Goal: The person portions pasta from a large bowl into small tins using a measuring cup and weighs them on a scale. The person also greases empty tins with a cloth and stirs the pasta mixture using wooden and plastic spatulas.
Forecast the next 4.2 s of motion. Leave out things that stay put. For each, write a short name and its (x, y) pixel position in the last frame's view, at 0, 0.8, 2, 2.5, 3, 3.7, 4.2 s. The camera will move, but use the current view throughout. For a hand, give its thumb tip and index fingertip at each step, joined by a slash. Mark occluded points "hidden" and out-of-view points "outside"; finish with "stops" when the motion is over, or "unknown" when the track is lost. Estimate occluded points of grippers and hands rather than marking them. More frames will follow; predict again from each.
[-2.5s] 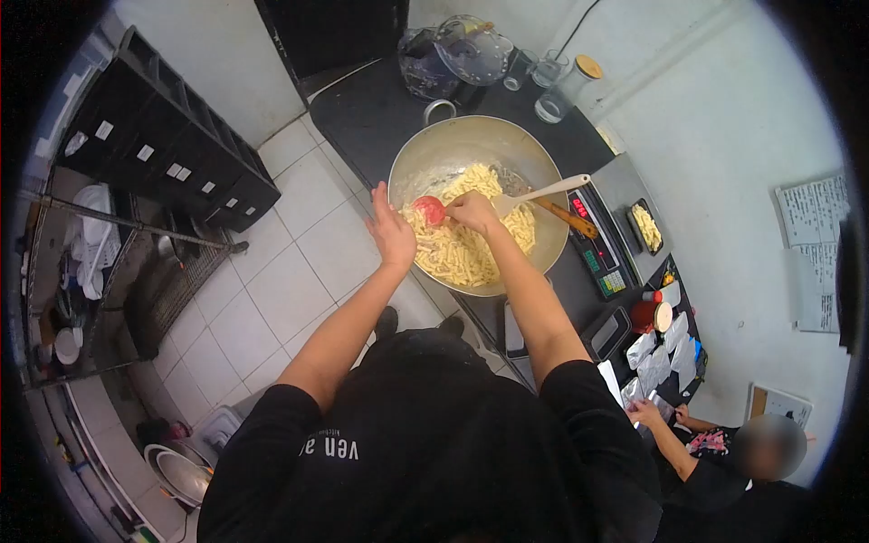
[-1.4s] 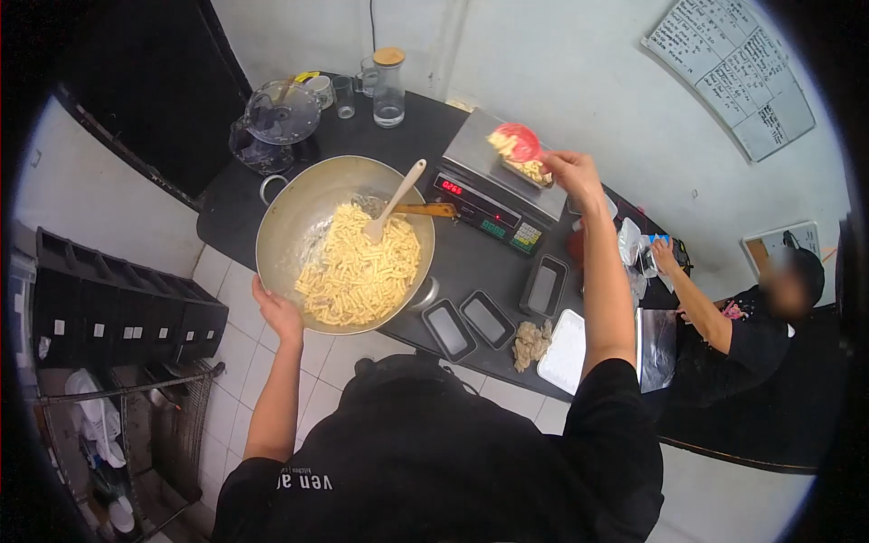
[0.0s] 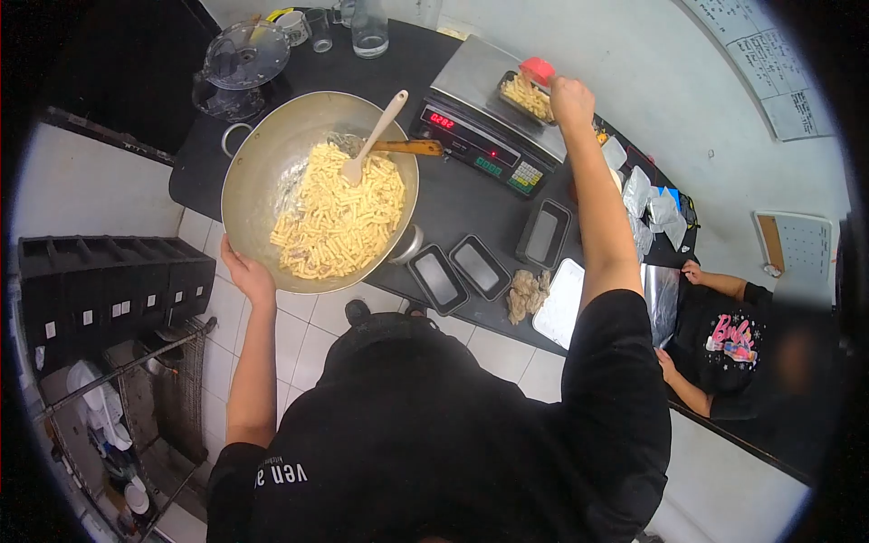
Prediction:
red measuring cup: (538, 71) (546, 76) (273, 212) (280, 215) (290, 201) (318, 212) (319, 198)
right hand: (557, 88)/(557, 90) (564, 94)/(565, 93) (298, 209)/(292, 207) (296, 210)/(296, 206) (311, 196)/(310, 191) (350, 206)/(339, 207) (353, 195)/(341, 193)

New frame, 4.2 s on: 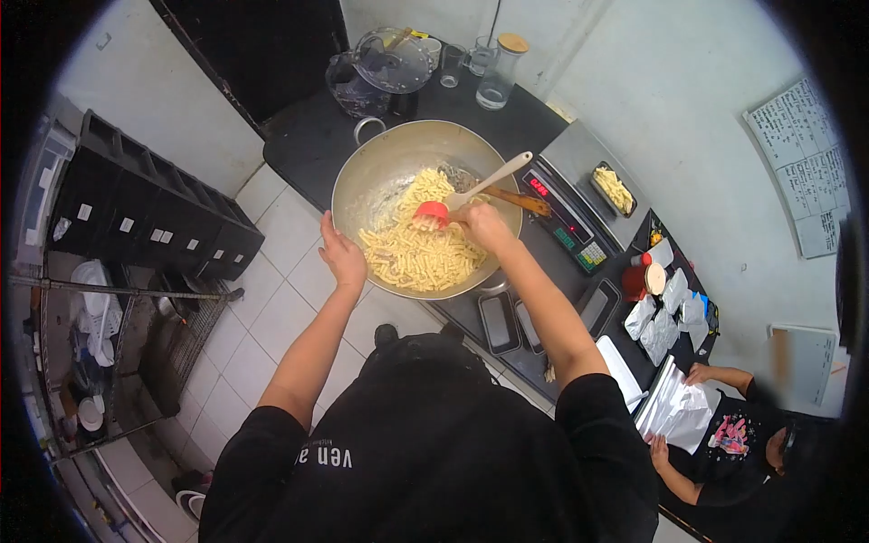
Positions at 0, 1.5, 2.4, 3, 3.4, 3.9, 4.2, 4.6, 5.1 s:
red measuring cup: (432, 214) (639, 190) (637, 191) (639, 190) (643, 196) (618, 159) (461, 240) stops
right hand: (463, 223)/(452, 218) (649, 206)/(649, 202) (648, 204)/(648, 200) (649, 204)/(648, 201) (656, 211)/(658, 207) (642, 193)/(637, 186) (483, 245)/(481, 243) (483, 236)/(485, 237) (472, 192)/(472, 190)

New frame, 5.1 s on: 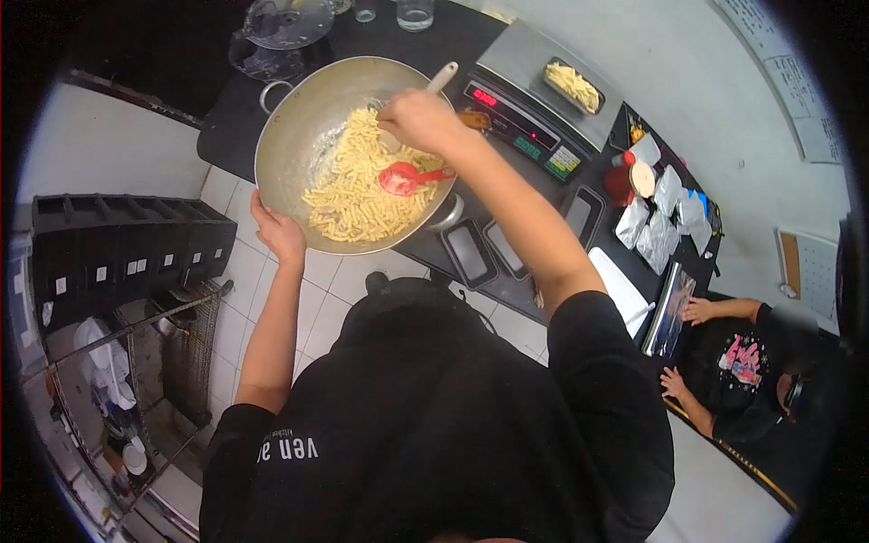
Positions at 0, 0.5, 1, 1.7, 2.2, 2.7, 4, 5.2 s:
metal spoon: hidden (633, 320) (633, 320) (633, 320) (633, 320) (631, 323) (620, 77) (602, 95)
left hand: (270, 209)/(256, 192) (270, 206)/(257, 190) (275, 215)/(254, 193) (283, 169)/(264, 139) (352, 123)/(331, 85) (562, 104)/(571, 74) (562, 98)/(560, 81) (571, 94)/(575, 89)
right hand: (387, 125)/(389, 123) (608, 208)/(607, 204) (623, 245)/(623, 240) (415, 101)/(409, 95) (630, 231)/(630, 223) (637, 318)/(636, 318) (631, 87)/(628, 87) (616, 100)/(612, 95)

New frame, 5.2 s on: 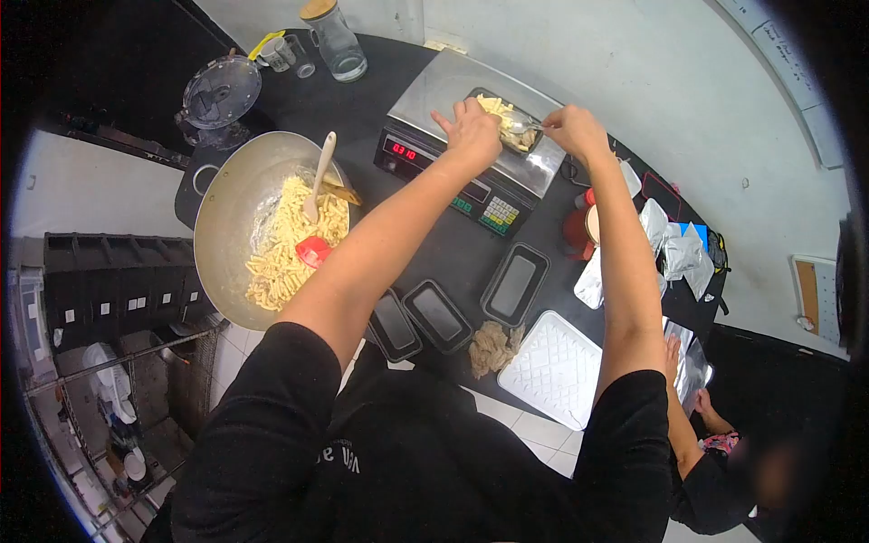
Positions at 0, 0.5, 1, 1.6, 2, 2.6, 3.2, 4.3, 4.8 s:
metal spoon: (525, 128) (529, 125) (399, 135) (267, 227) (511, 107) (499, 89) (514, 111) (506, 132) (512, 118)
left hand: (486, 134)/(495, 126) (500, 125)/(507, 117) (223, 184)/(204, 168) (216, 287)/(199, 273) (219, 283)/(203, 269) stops
right hand: (551, 130)/(548, 123) (552, 135)/(549, 128) (467, 145)/(456, 132) (328, 236)/(318, 217) (556, 119)/(554, 114) (534, 92)/(535, 92) (556, 105)/(557, 104) (536, 142)/(540, 138) (553, 131)/(554, 130)

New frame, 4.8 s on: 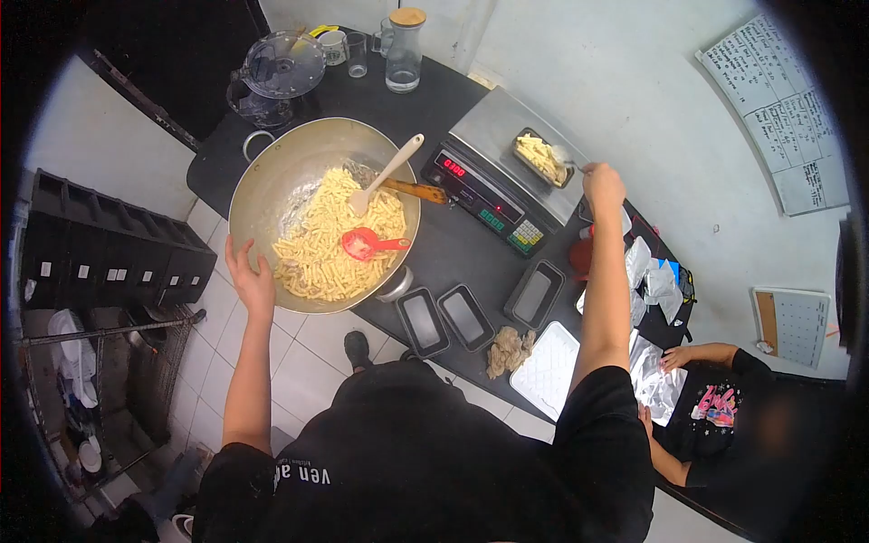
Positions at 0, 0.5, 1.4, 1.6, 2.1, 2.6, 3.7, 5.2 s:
dark loaf tin with pasta: (543, 157) (543, 157) (543, 157) (543, 157) (543, 157) (543, 157) (541, 153) (604, 352)
metal spoon: (569, 160) (563, 152) (563, 145) (499, 131) (353, 228) (560, 377) hidden (547, 376)
right hand: (590, 175)/(588, 173) (588, 157)/(583, 155) (590, 152)/(585, 146) (543, 149)/(534, 139) (384, 250)/(381, 243) (556, 394)/(557, 392) (532, 178)/(558, 135) (599, 372)/(617, 342)

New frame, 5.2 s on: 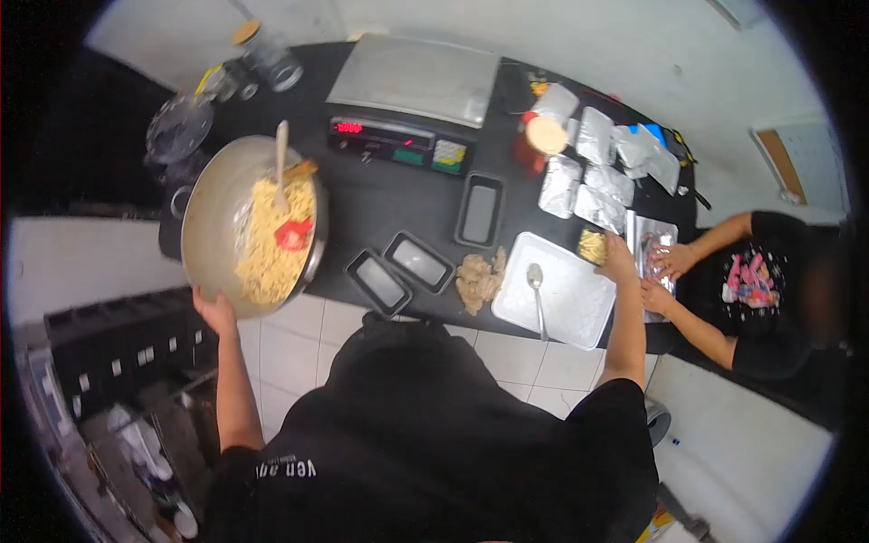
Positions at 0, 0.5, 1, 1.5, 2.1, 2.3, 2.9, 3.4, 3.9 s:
red measuring cup: (292, 235) (292, 235) (292, 235) (292, 235) (292, 235) (292, 235) (293, 237) (247, 188) (248, 241)
empty dark loaf tin: (418, 262) (418, 262) (414, 261) (411, 259) (425, 85) (432, 73) (400, 81) stops
left hand: (217, 290)/(197, 285) (218, 282)/(210, 280) (215, 286)/(196, 274) (219, 283)/(199, 269) (216, 284)/(200, 271) (217, 285)/(197, 275) (202, 298)/(186, 295) stops
right hand: (598, 271)/(607, 232) (506, 204)/(509, 175) (253, 268)/(247, 259) (415, 271)/(412, 257) (453, 77)/(434, 61) (447, 65)/(437, 52) (292, 232)/(301, 226) (244, 197)/(247, 194) (242, 244)/(245, 234)

